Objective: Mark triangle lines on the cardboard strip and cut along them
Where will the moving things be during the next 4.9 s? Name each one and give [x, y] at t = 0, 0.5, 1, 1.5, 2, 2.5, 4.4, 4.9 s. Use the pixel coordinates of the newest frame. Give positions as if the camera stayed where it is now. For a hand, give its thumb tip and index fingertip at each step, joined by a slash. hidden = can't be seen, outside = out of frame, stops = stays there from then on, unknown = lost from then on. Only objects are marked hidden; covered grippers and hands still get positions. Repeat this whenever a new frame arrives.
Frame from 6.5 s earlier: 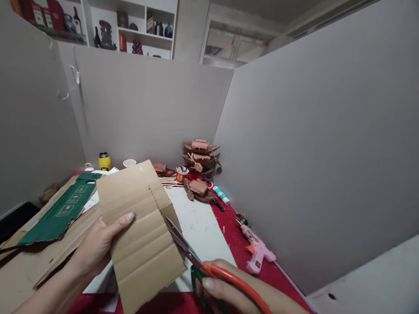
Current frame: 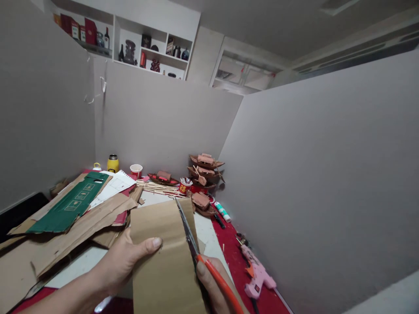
rectangular brown cardboard strip: [164, 266] [165, 261] [159, 247] [169, 253] [204, 217] [205, 218] [168, 262] [169, 244]
orange and green scissors: [194, 249] [189, 239] [197, 230] [199, 233] [240, 224] [243, 224] [222, 229] [201, 236]
long thin cardboard offcut with a wide tab: [191, 227] [190, 224] [178, 230] [128, 210] [159, 246] [160, 241] [96, 194] [96, 194]
left hand: [161, 240]/[165, 219] [162, 241]/[165, 226] [147, 217]/[143, 213] [160, 229]/[157, 228] [154, 234]/[155, 229] [159, 243]/[161, 236] [162, 233]/[162, 242] unknown
right hand: [196, 261]/[185, 274] [192, 246]/[188, 276] [193, 239]/[187, 248] [190, 255]/[191, 259] [218, 227]/[215, 229] [219, 229]/[214, 229] [204, 241]/[199, 248] [189, 258]/[180, 250]

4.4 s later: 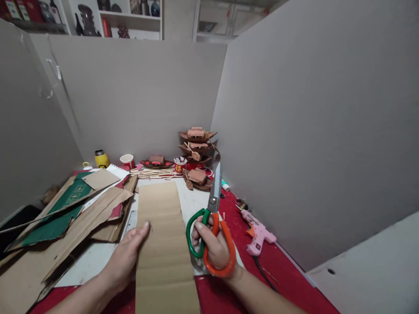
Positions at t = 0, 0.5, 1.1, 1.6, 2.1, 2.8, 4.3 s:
rectangular brown cardboard strip: [164, 247] [161, 230] [175, 211] [166, 228] [153, 214] [137, 272] [115, 264]
orange and green scissors: [213, 204] [192, 215] [207, 202] [198, 208] [195, 213] [190, 221] [188, 232]
right hand: [195, 220]/[194, 226] [181, 240]/[173, 233] [191, 223]/[183, 211] [187, 229]/[182, 228] unknown

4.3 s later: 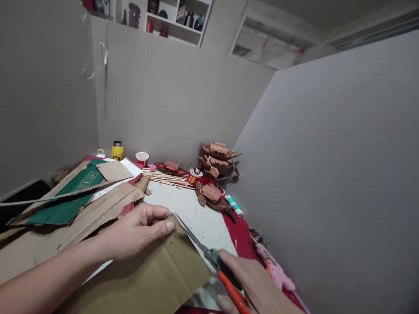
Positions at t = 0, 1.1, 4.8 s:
rectangular brown cardboard strip: [144, 281] [198, 304] [199, 226]
orange and green scissors: [209, 255] [208, 280] [309, 229]
left hand: [182, 223]/[165, 240] [195, 250]/[181, 268] unknown
right hand: [215, 294]/[214, 280] outside [268, 246]/[258, 257]

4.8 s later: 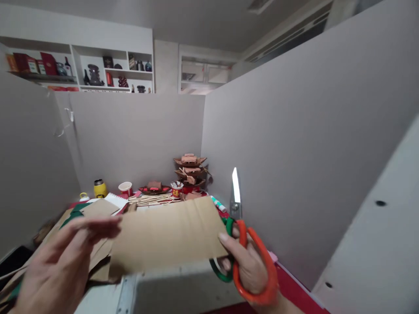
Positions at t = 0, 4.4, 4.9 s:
rectangular brown cardboard strip: [169, 235] [162, 238] [156, 247]
orange and green scissors: [236, 209] [207, 237] [203, 236]
right hand: [214, 232]/[218, 245] [194, 271]/[189, 275] unknown

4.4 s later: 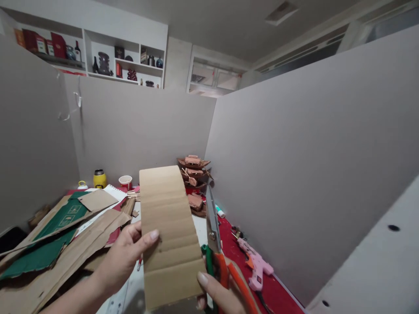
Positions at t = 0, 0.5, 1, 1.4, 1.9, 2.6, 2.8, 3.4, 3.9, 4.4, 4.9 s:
rectangular brown cardboard strip: [168, 234] [162, 243] [154, 256] [177, 266] [183, 258] [168, 240] [170, 244] [186, 241] [186, 239] [177, 266] [182, 280]
orange and green scissors: [214, 238] [209, 237] [204, 236] [205, 220] [219, 221] [187, 232] [189, 234] hidden hidden [192, 233] [192, 233]
left hand: [160, 232]/[167, 224] [147, 214]/[153, 206] [147, 214]/[153, 206] [174, 247]/[180, 241] [181, 258]/[190, 257] [164, 238]/[169, 238] [168, 244]/[171, 239] [165, 240]/[164, 235] [166, 241]/[164, 246] [162, 234]/[165, 241] [174, 251]/[180, 259]

